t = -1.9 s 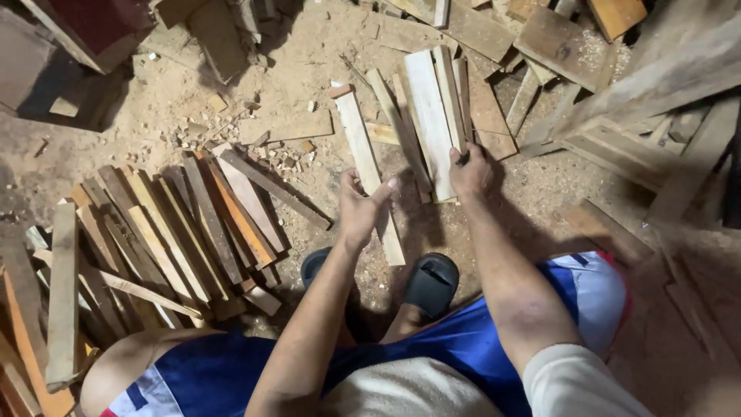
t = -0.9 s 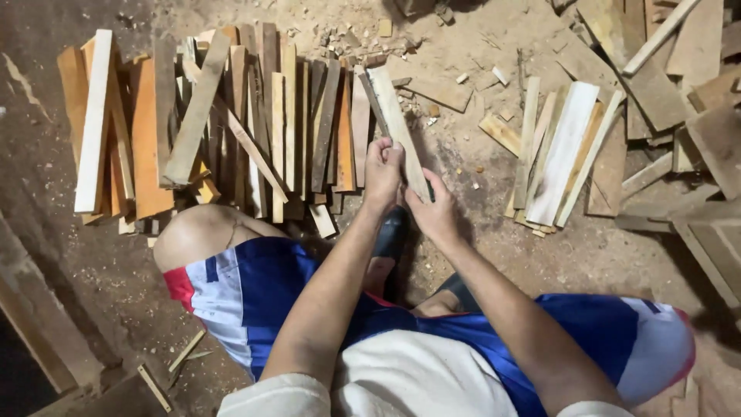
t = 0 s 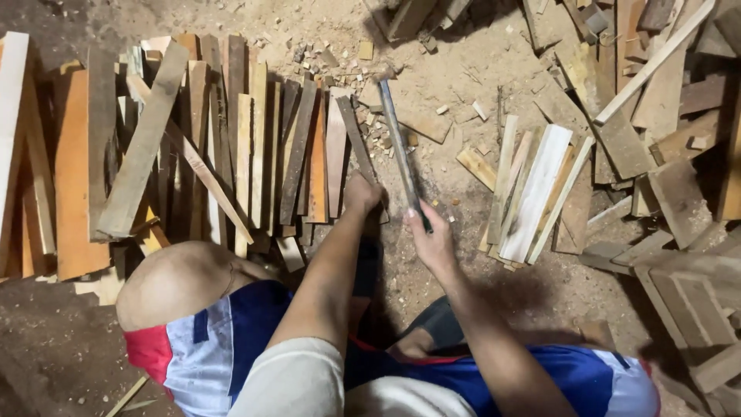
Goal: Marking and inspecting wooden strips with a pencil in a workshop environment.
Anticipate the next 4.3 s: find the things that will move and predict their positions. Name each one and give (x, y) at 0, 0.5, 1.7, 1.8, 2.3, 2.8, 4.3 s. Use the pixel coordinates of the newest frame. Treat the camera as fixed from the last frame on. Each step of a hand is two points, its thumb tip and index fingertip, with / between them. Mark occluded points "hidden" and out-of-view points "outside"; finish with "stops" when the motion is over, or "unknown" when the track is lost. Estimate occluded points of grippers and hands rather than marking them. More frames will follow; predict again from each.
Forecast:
wooden measuring template with end block: (401, 151) (450, 142) (384, 211) (384, 211) (387, 211) (419, 247) (463, 190)
dark green pencil: (425, 220) (462, 215) (458, 265) (461, 265) (457, 262) (514, 296) (491, 276)
brown and tan wooden strip: (357, 145) (382, 147) (400, 203) (400, 203) (397, 198) (425, 222) (394, 215)
left hand: (381, 186)/(363, 180) (410, 187)/(407, 166) (451, 298)/(451, 249) (450, 297)/(450, 247) (448, 280)/(448, 238) (456, 296)/(461, 264) (400, 206)/(405, 210)
right hand: (412, 213)/(415, 200) (427, 208)/(449, 191) (431, 272)/(445, 251) (433, 273)/(448, 253) (432, 272)/(446, 251) (508, 284)/(496, 254) (442, 275)/(478, 251)

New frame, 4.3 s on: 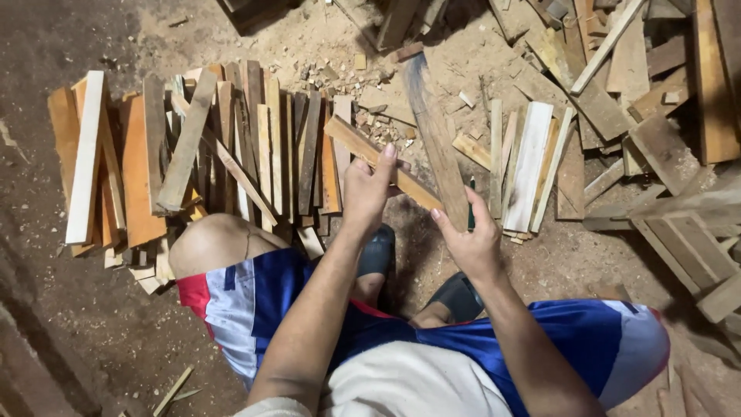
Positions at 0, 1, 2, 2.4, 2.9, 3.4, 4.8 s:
wooden measuring template with end block: (437, 137) (429, 143) (389, 181) (412, 192) (412, 192) (373, 177) (406, 171)
dark green pencil: (471, 205) (472, 201) (476, 215) (434, 169) (469, 190) (497, 214) (475, 214)
brown and tan wooden strip: (386, 164) (388, 167) (392, 165) (407, 167) (414, 172) (381, 160) (416, 157)
left hand: (387, 149)/(394, 159) (418, 185)/(421, 170) (429, 205)/(427, 175) (447, 238)/(450, 214) (444, 226)/(446, 204) (404, 188)/(401, 159) (434, 188)/(430, 156)
right hand: (431, 211)/(458, 187) (432, 212)/(455, 182) (457, 213)/(469, 177) (427, 157)/(412, 151) (455, 175)/(439, 174) (490, 203)/(475, 205) (461, 209)/(455, 201)

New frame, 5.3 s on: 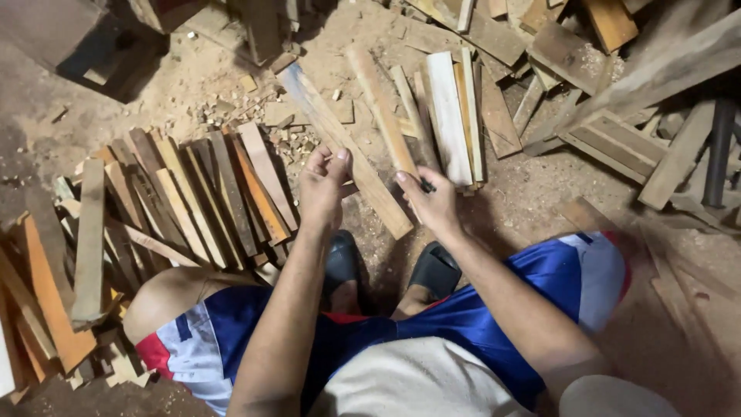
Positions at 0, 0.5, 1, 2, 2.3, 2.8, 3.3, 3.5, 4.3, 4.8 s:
wooden measuring template with end block: (345, 151) (384, 148) (383, 149) (254, 175) (228, 202) (219, 201) (236, 144) (253, 140) (286, 162) (279, 177)
dark green pencil: (424, 184) (453, 133) (438, 138) (331, 197) (289, 220) (283, 221) (297, 186) (326, 185) (370, 191) (367, 196)
brown and tan wooden strip: (381, 114) (424, 100) (413, 104) (426, 116) stops
gray-beige wooden strip: (89, 241) (89, 241) (89, 241) (89, 241) (89, 241) (97, 237) (196, 163) (196, 147) (290, 156) (278, 162)
left hand: (343, 152)/(343, 147) (389, 158)/(382, 144) (385, 160)/(379, 145) (260, 188)/(262, 182) (178, 223)/(166, 224) (92, 239)/(97, 238) (230, 187)/(233, 176) (276, 180)/(270, 169) (354, 195)/(347, 169) (361, 206)/(344, 175)
right hand: (399, 175)/(407, 170) (430, 143)/(441, 131) (419, 152)/(431, 139) (292, 221)/(297, 192) (269, 243)/(275, 212) (258, 248)/(265, 215) (265, 201)/(276, 174) (297, 208)/(307, 167) (353, 215)/(349, 183) (348, 215)/(346, 191)

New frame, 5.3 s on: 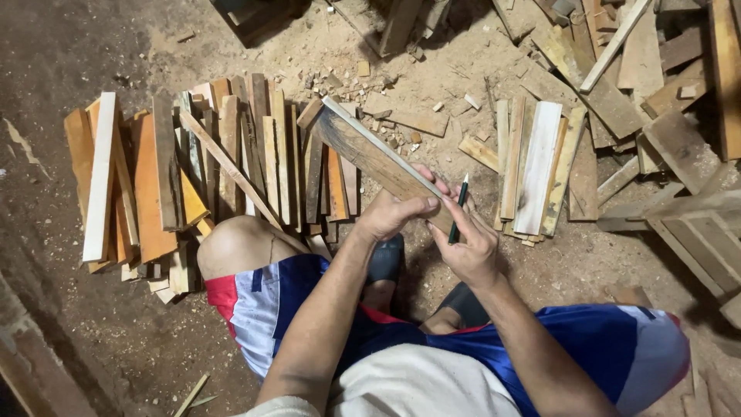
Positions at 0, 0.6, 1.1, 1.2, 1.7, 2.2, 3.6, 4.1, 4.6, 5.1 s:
wooden measuring template with end block: (373, 160) (423, 200) (386, 174) (400, 179) (355, 156) (347, 149) (337, 142) (384, 156) (425, 168) (453, 189)
dark green pencil: (459, 208) (457, 165) (481, 206) (467, 184) (489, 220) (511, 231) (467, 226) (452, 212) (492, 196) (533, 185)
gray-beige wooden strip: (383, 148) (415, 147) (394, 158) (405, 152) (369, 144) (362, 140) (346, 143) (394, 153) (480, 134) (546, 134)
left hand: (441, 206)/(432, 176) (463, 251)/(465, 234) (448, 221)/(444, 193) (460, 235)/(457, 211) (414, 195)/(409, 163) (405, 176)/(396, 150) (354, 125)/(350, 134) (414, 158)/(406, 152) (437, 157)/(446, 160) (457, 176)/(464, 181)
right hand: (432, 223)/(445, 201) (454, 147)/(430, 143) (466, 183)/(448, 189) (452, 159)/(435, 163) (476, 200)/(460, 210) (492, 206)/(471, 208) (447, 211)/(437, 211) (437, 202)/(429, 193) (468, 186)/(490, 178) (529, 178)/(544, 167)

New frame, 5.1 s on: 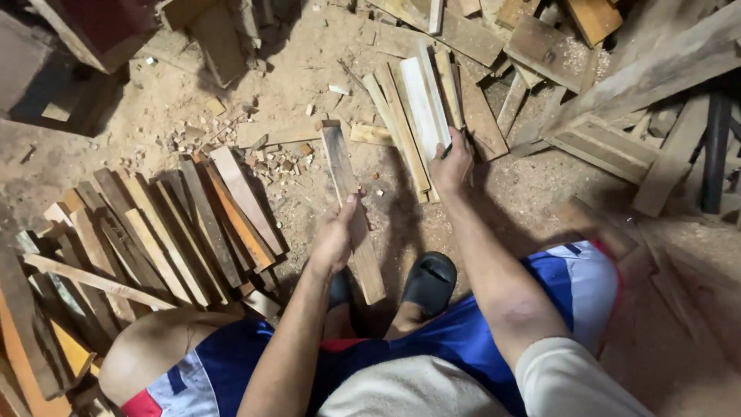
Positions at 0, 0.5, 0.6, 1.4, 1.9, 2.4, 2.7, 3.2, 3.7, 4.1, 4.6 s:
wooden measuring template with end block: (352, 211) (348, 212) (346, 215) (245, 213) (231, 229) (237, 207) (272, 200) (304, 181) (314, 174) (296, 166) (247, 231)
dark green pencil: (445, 152) (450, 141) (450, 143) (310, 241) (296, 251) (298, 231) (326, 224) (364, 216) (374, 211) (370, 223) (344, 242)
gray-beige wooden strip: (433, 96) (436, 97) (434, 98) (440, 121) stops
thin pinkish wooden strip: (102, 284) (102, 284) (102, 284) (102, 284) (98, 274) (177, 237) (192, 231) (227, 226) (239, 227) (231, 235) (238, 236)
left hand: (347, 198)/(361, 195) (344, 198)/(357, 194) (343, 199)/(357, 196) (226, 216)/(253, 211) (158, 286)/(138, 291) (218, 235)/(217, 234) (251, 236)/(243, 213) (278, 234)/(262, 204) (279, 224)/(274, 214) (281, 229)/(278, 213) (328, 257)/(314, 224)
right hand: (438, 146)/(448, 129) (440, 144)/(445, 126) (434, 145)/(443, 128) (284, 259)/(293, 229) (268, 275)/(277, 239) (269, 249)/(278, 218) (299, 239)/(305, 217) (336, 240)/(345, 202) (346, 232)/(352, 196) (340, 237)/(348, 189) (337, 259)/(322, 240)

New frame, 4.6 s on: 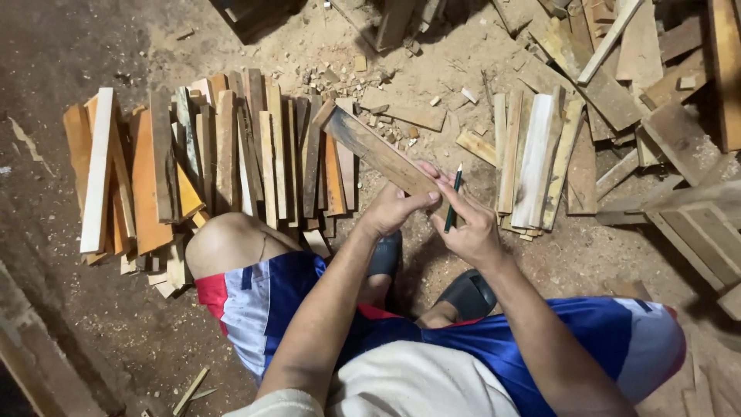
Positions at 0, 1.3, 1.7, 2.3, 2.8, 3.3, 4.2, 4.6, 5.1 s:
wooden measuring template with end block: (382, 153) (413, 184) (398, 174) (385, 160) (402, 172) (408, 178) (443, 168) (482, 168) (467, 166)
dark green pencil: (453, 199) (458, 187) (468, 203) (485, 202) (511, 202) (474, 194) (506, 200) (524, 192) (516, 182)
thin pinkish wooden strip: (391, 146) (415, 158) (407, 161) (391, 147) (412, 156) (418, 158) (498, 126) (532, 141) (527, 130)
left hand: (447, 199)/(441, 171) (456, 233)/(458, 212) (456, 217)/(456, 192) (431, 188)/(429, 159) (449, 199)/(448, 172) (457, 215)/(459, 189) (473, 179)/(456, 170) (506, 170)/(491, 172) (466, 153)/(475, 161)
right hand: (434, 214)/(438, 188) (453, 171)/(438, 163) (449, 185)/(437, 184) (468, 187)/(457, 190) (492, 184)/(483, 177) (452, 174)/(441, 171) (496, 183)/(492, 182) (519, 185)/(525, 184) (510, 175)/(520, 175)

